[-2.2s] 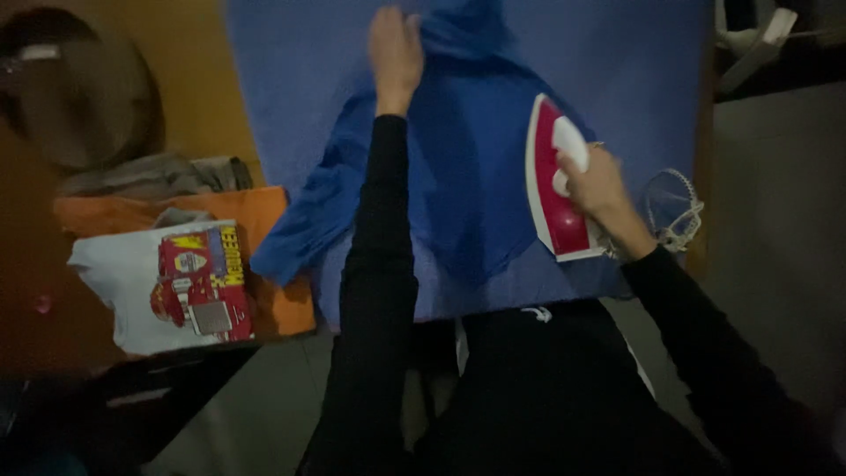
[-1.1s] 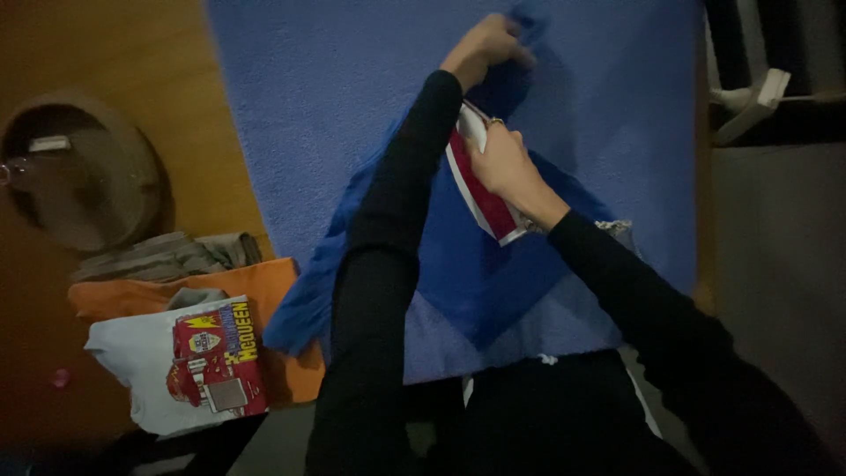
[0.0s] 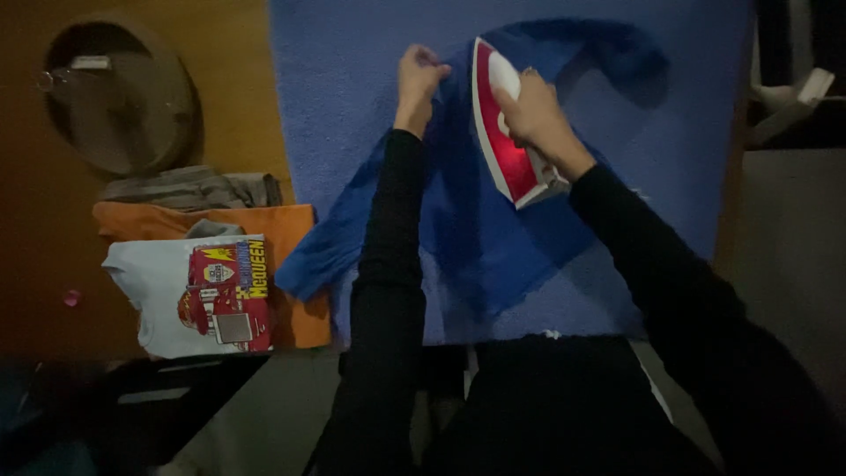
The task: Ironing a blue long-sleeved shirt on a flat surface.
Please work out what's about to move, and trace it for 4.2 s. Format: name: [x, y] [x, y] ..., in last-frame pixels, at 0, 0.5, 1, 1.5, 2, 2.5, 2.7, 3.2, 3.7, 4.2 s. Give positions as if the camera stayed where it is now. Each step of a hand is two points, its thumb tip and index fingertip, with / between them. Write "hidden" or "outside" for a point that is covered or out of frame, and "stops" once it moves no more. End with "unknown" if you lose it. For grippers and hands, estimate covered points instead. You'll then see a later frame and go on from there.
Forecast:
red and white iron: [509, 126] [501, 133] [499, 124] [521, 131] [525, 148] [511, 132] [513, 129] [493, 129] [490, 136] [509, 136]
blue long-sleeved shirt: [496, 192] [503, 199] [499, 209] [504, 193] [499, 187] [491, 189] [492, 189] [488, 195] [492, 192] [496, 186]
left hand: [448, 69]/[439, 61] [435, 68]/[436, 50] [445, 75]/[443, 66] [451, 60]/[450, 58] [452, 56]/[458, 70] [455, 88]/[448, 79] [447, 88]/[442, 80] [438, 90]/[418, 88] [425, 89]/[416, 96] [419, 82]/[410, 95]
right hand: [495, 89]/[511, 100] [482, 95]/[500, 104] [484, 77]/[509, 75] [502, 95]/[523, 99] [510, 113]/[528, 123] [499, 98]/[519, 103] [498, 96]/[519, 100] [477, 91]/[501, 97] [473, 107]/[487, 111] [495, 102]/[514, 112]

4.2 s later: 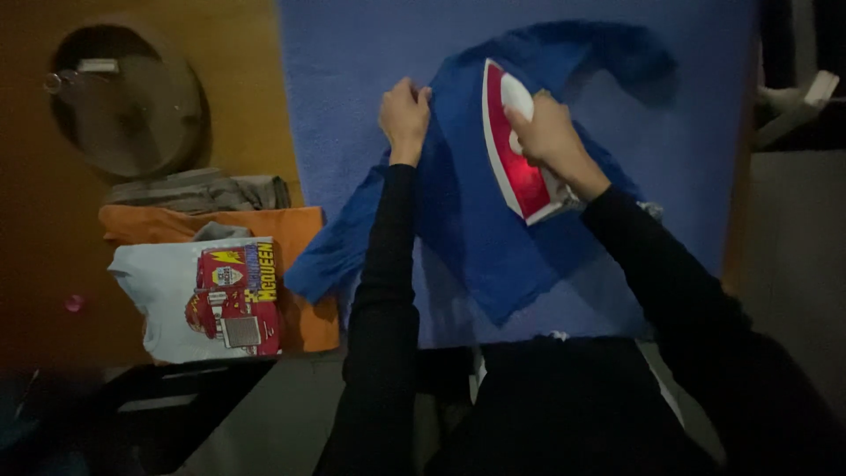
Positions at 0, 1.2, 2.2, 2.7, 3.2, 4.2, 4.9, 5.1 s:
red and white iron: [521, 143] [648, 244] [531, 265] [425, 183] [352, 230] [346, 243] [343, 237] [350, 227]
blue long-sleeved shirt: [505, 192] [505, 200] [502, 213] [479, 233] [468, 252] [457, 269] [449, 264] [445, 265]
left hand: [427, 87]/[418, 100] [402, 174]/[390, 164] [383, 276]/[386, 264] [302, 281]/[320, 298] [288, 291]/[289, 298] [279, 307]/[280, 307] [275, 305]/[276, 308] [271, 306]/[275, 310]
right hand: [508, 108]/[525, 118] [653, 220]/[652, 237] [521, 267]/[507, 246] [411, 203]/[404, 183] [334, 250]/[326, 230] [339, 256]/[326, 232] [316, 257]/[320, 227] [330, 247]/[331, 217]

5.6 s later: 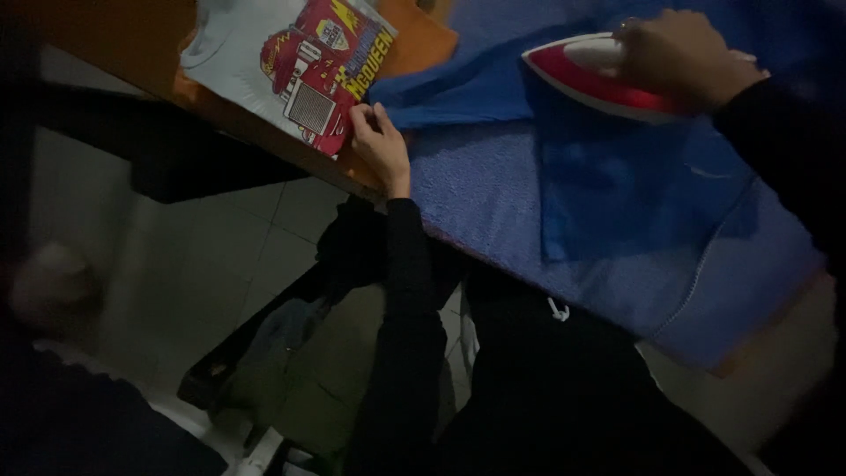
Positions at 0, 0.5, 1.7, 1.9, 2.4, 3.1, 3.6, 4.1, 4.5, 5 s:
red and white iron: [628, 74] [572, 68] [491, 101] [492, 109] [502, 96] [492, 119] [503, 108] [474, 101] [455, 113] [453, 98]
blue long-sleeved shirt: [641, 145] [633, 135] [648, 113] [654, 111] [656, 115] [657, 111] [661, 113] [653, 110] [650, 119] [640, 110]
left hand: [377, 102]/[375, 110] [389, 112]/[391, 86] [400, 100]/[396, 103] [416, 101]/[404, 113] [412, 108]/[399, 93] [413, 103]/[398, 82] [409, 104]/[396, 84] [405, 103]/[394, 90] [403, 119]/[384, 91] [401, 118]/[383, 88]
right hand: [603, 68]/[613, 36] [549, 69]/[545, 51] [500, 58]/[498, 72] [499, 65]/[501, 79] [514, 54]/[520, 64] [496, 79]/[510, 82] [525, 53]/[524, 66] [481, 72]/[487, 71] [446, 79]/[465, 72] [440, 63]/[461, 54]

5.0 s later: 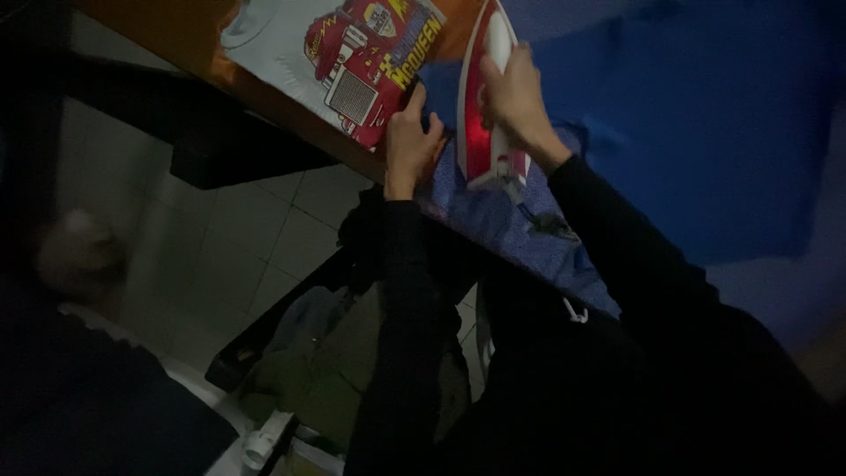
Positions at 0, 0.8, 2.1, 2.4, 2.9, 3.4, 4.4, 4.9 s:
red and white iron: [492, 98] [490, 134] [514, 162] [582, 208] [775, 288] outside outside outside
blue long-sleeved shirt: [694, 132] [699, 135] [691, 147] [709, 149] [753, 161] hidden [716, 154] [700, 152]
left hand: [434, 113]/[419, 80] [433, 114]/[417, 82] [433, 95]/[410, 65] [452, 90]/[433, 60] outside unknown
right hand: [484, 60]/[506, 52] [469, 100]/[488, 91] [508, 136]/[527, 124] [591, 188]/[594, 180] [811, 282]/[802, 287] outside [658, 228]/[677, 215] [683, 247]/[706, 250]

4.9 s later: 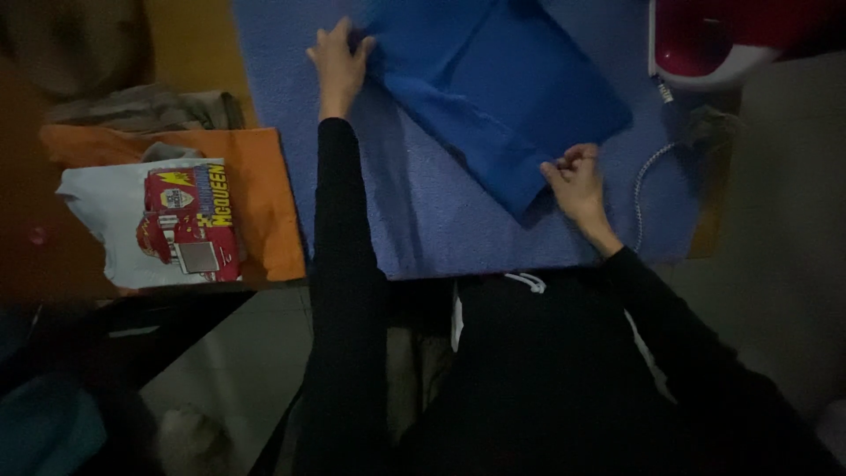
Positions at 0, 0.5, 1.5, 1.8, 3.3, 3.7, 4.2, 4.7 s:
blue long-sleeved shirt: [492, 86] [489, 94] [328, 16] outside [463, 127] stops
left hand: [373, 40]/[360, 31] [364, 74]/[350, 70] [170, 40]/[180, 53] [190, 30]/[196, 44] [379, 229]/[370, 222] [389, 174]/[370, 170] [383, 197]/[372, 192] [394, 219]/[381, 217]
right hand: [545, 164]/[566, 152] [531, 188]/[567, 163] unknown

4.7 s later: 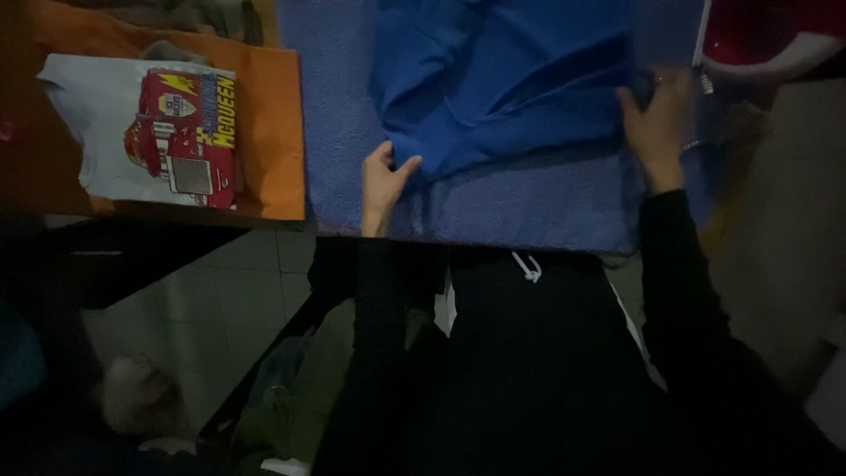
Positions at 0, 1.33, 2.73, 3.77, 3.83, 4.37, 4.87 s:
blue long-sleeved shirt: [505, 73] [511, 70] outside [513, 86] [513, 88] [519, 96] [526, 93]
left hand: [421, 160]/[407, 157] [397, 124]/[394, 120] [379, 38]/[375, 57] [412, 183]/[406, 183] [412, 183]/[406, 185] [434, 150]/[406, 137] [428, 46]/[420, 24]
right hand: [617, 91]/[642, 78] [603, 130]/[604, 117] [617, 35]/[611, 30] [627, 137]/[624, 134] [625, 138]/[625, 137] [525, 170]/[516, 159] [486, 180]/[460, 168]

